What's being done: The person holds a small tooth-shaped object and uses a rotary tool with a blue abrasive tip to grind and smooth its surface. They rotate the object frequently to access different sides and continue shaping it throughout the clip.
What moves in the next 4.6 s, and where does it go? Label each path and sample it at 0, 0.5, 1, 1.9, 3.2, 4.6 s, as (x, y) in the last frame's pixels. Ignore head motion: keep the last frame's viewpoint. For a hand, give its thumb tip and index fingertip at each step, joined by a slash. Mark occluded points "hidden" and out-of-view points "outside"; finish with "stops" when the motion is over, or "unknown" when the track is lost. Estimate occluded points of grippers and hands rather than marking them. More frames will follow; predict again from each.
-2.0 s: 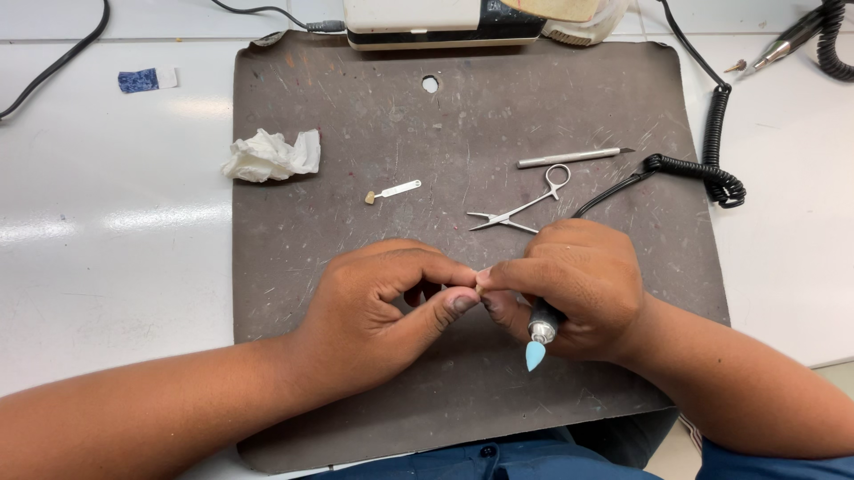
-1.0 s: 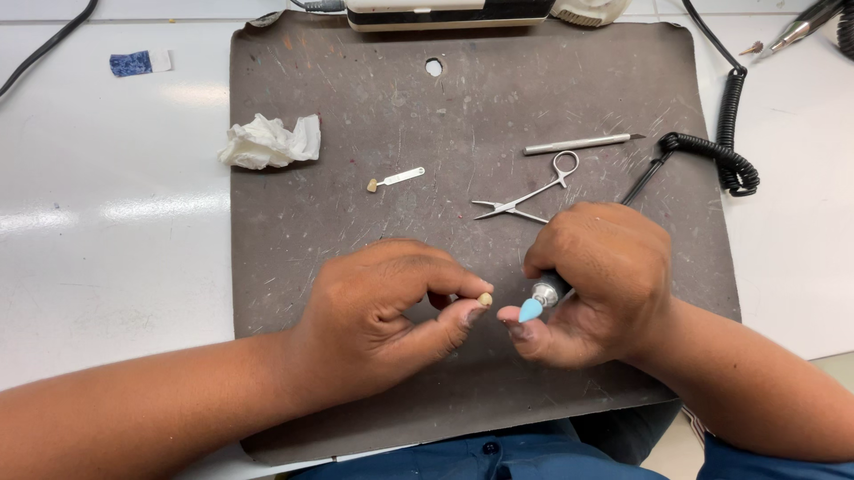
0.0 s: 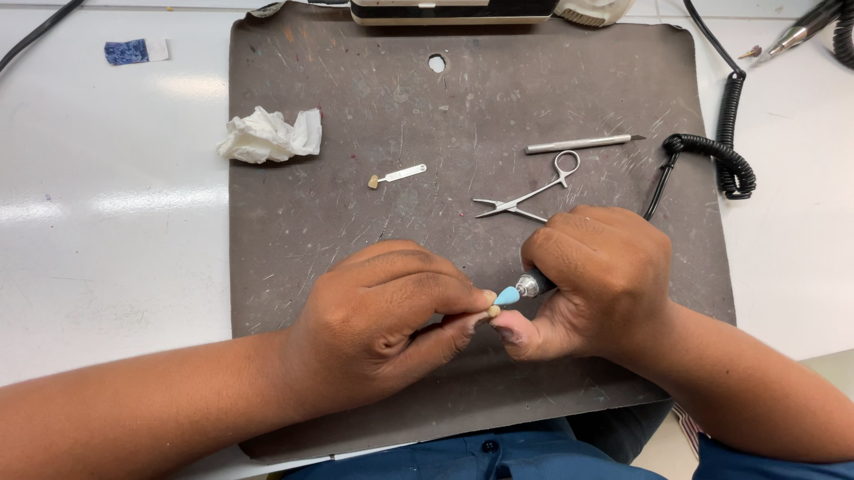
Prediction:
small beige tooth-shaped crown: (494, 311) (491, 307) (490, 307) (487, 311) (485, 300) (476, 283)
left hand: (482, 324)/(482, 303) (479, 323)/(480, 301) (477, 322)/(479, 303) (480, 326)/(475, 312) (476, 317)/(468, 303) (470, 307)/(461, 286)
right hand: (485, 323)/(549, 279) (482, 322)/(548, 281) (481, 323)/(550, 282) (475, 339)/(534, 289) (470, 329)/(546, 281) (465, 298)/(552, 269)

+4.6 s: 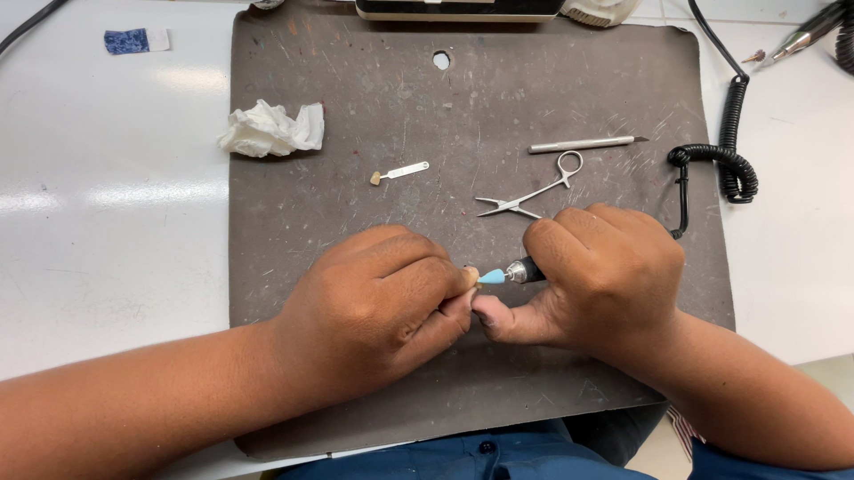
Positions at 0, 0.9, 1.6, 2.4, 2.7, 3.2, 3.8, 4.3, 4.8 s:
small beige tooth-shaped crown: (476, 283) (478, 279) (485, 291) (484, 301) (484, 302) (482, 299) (482, 288) (486, 297) (486, 308)
corded rotary tool with blue abrasive tip: (531, 269) (530, 271) (536, 271) (539, 281) (534, 287) (532, 282) (565, 320) (574, 316) (539, 283)
left hand: (471, 306)/(462, 285) (468, 303)/(464, 280) (474, 314)/(468, 293) (475, 320)/(470, 299) (472, 324)/(468, 302) (469, 322)/(465, 301) (471, 295)/(480, 288) (475, 310)/(477, 296) (475, 324)/(470, 308)
right hand: (465, 297)/(553, 270) (468, 296)/(552, 268) (468, 307)/(558, 271) (470, 318)/(557, 278) (469, 326)/(552, 281) (466, 327)/(552, 280) (493, 297)/(496, 275) (501, 299)/(513, 277) (480, 323)/(542, 279)

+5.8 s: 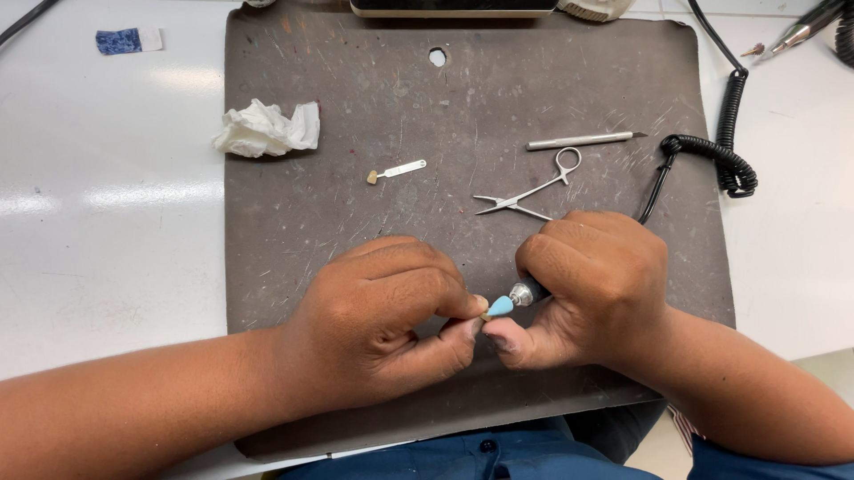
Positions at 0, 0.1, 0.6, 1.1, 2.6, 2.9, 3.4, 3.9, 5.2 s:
small beige tooth-shaped crown: (484, 316) (486, 314) (484, 296) (490, 284) hidden (513, 367) (508, 355) (530, 406) (486, 319)
corded rotary tool with blue abrasive tip: (532, 288) (533, 283) (566, 319) (565, 322) (653, 322) (618, 303) (599, 278) (600, 291) (545, 293)
left hand: (474, 335)/(465, 322) (475, 334)/(465, 321) (471, 310)/(465, 294) (474, 303)/(486, 285) (506, 449)/(518, 444) (495, 375)/(505, 366) (493, 371)/(499, 366) (497, 412)/(501, 401) (474, 338)/(458, 325)
right hand: (477, 332)/(544, 284) (477, 331)/(545, 283) (486, 310)/(502, 275) (493, 287)/(507, 279) (564, 348)/(598, 276) (539, 327)/(577, 272) (526, 295)/(565, 259) (531, 310)/(567, 267) (481, 337)/(553, 286)

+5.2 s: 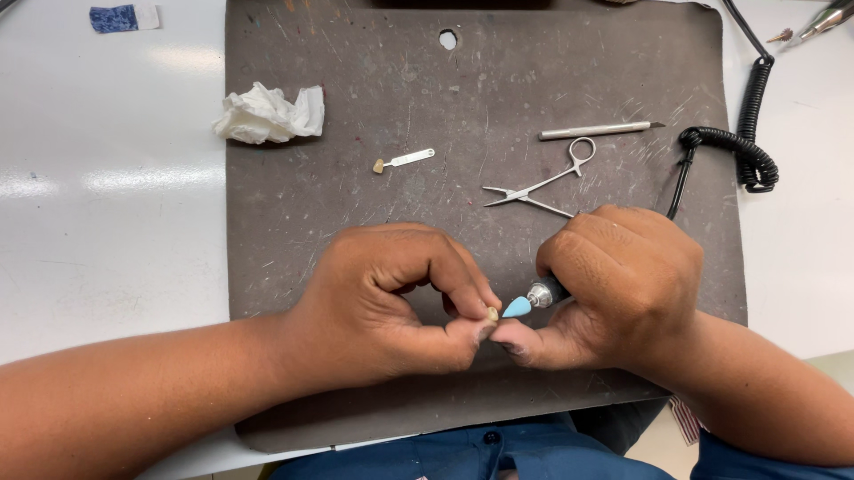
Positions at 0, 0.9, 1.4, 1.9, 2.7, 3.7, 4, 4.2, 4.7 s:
left hand: (480, 332)/(464, 319) (488, 336)/(455, 332) (489, 338)/(454, 334) (489, 341)/(454, 334) (490, 336)/(452, 333) (488, 328)/(475, 312) (488, 326)/(474, 301) (487, 326)/(466, 309) (490, 326)/(459, 319)

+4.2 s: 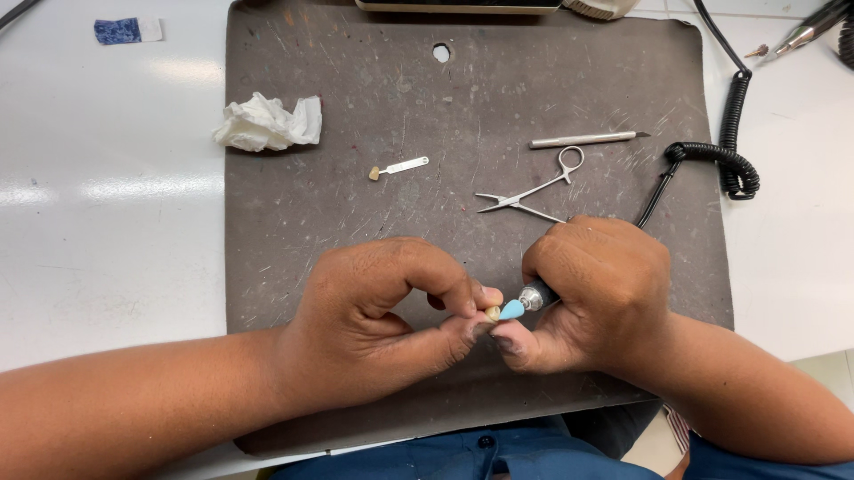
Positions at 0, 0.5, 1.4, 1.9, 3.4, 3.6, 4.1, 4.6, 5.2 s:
small beige tooth-shaped crown: (492, 313) (492, 314) (489, 313) (488, 310) (480, 305) (479, 302) (478, 293) (484, 296) (490, 299)
corded rotary tool with blue abrasive tip: (542, 293) (539, 296) (539, 295) (537, 297) (534, 290) (532, 288) (551, 307) (573, 292) (574, 305)
left hand: (481, 329)/(461, 312) (484, 329)/(454, 322) (484, 329)/(459, 322) (480, 327)/(467, 316) (483, 322)/(461, 302) (477, 319)/(461, 299) (475, 314)/(462, 298) (482, 311)/(493, 291) (481, 309)/(484, 289)
right hand: (487, 331)/(546, 290) (487, 331)/(545, 294) (483, 329)/(547, 292) (479, 324)/(543, 288) (473, 316)/(554, 282) (471, 310)/(553, 282) (484, 311)/(491, 274) (503, 303)/(505, 283) (491, 309)/(511, 287)

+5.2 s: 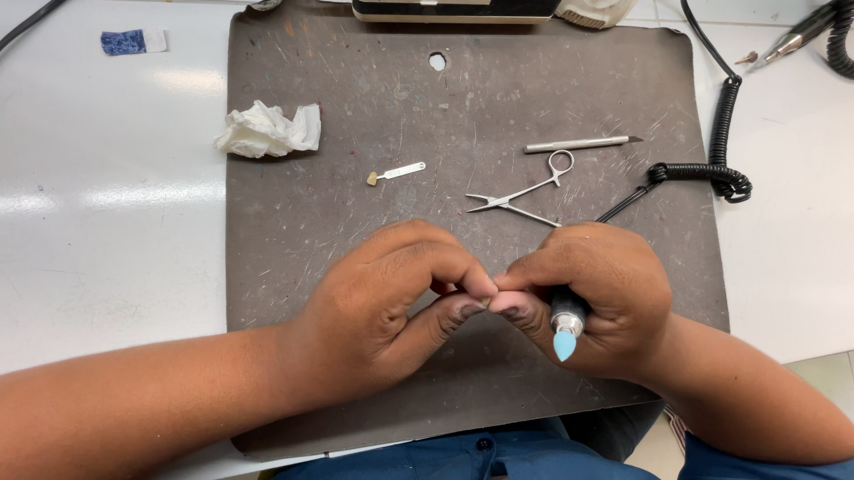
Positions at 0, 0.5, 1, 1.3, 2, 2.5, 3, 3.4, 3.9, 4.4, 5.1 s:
small beige tooth-shaped crown: (487, 301) (484, 310) (484, 317) (483, 318) (481, 307) (415, 188) hidden hidden hidden (442, 152) hidden
corded rotary tool with blue abrasive tip: (570, 307) (539, 293) (532, 294) (530, 296) (530, 287) (533, 181) (502, 137) (539, 133) (534, 120) (535, 153) (532, 225)
left hand: (478, 311)/(481, 291) (482, 325)/(476, 302) (483, 331)/(477, 310) (483, 328)/(476, 308) (475, 319)/(470, 298) (407, 198)/(419, 197) (438, 185)/(438, 194) (461, 154)/(464, 170) (454, 132)/(468, 145) (439, 144)/(455, 150) (452, 195)/(457, 190)
right hand: (488, 312)/(508, 290) (475, 336)/(539, 290) (472, 339)/(535, 294) (472, 340)/(535, 294) (473, 330)/(533, 286) (508, 185)/(519, 168) (485, 146)/(497, 126) (500, 130)/(524, 118) (472, 85)/(521, 103) (483, 149)/(521, 152) (469, 202)/(470, 195)

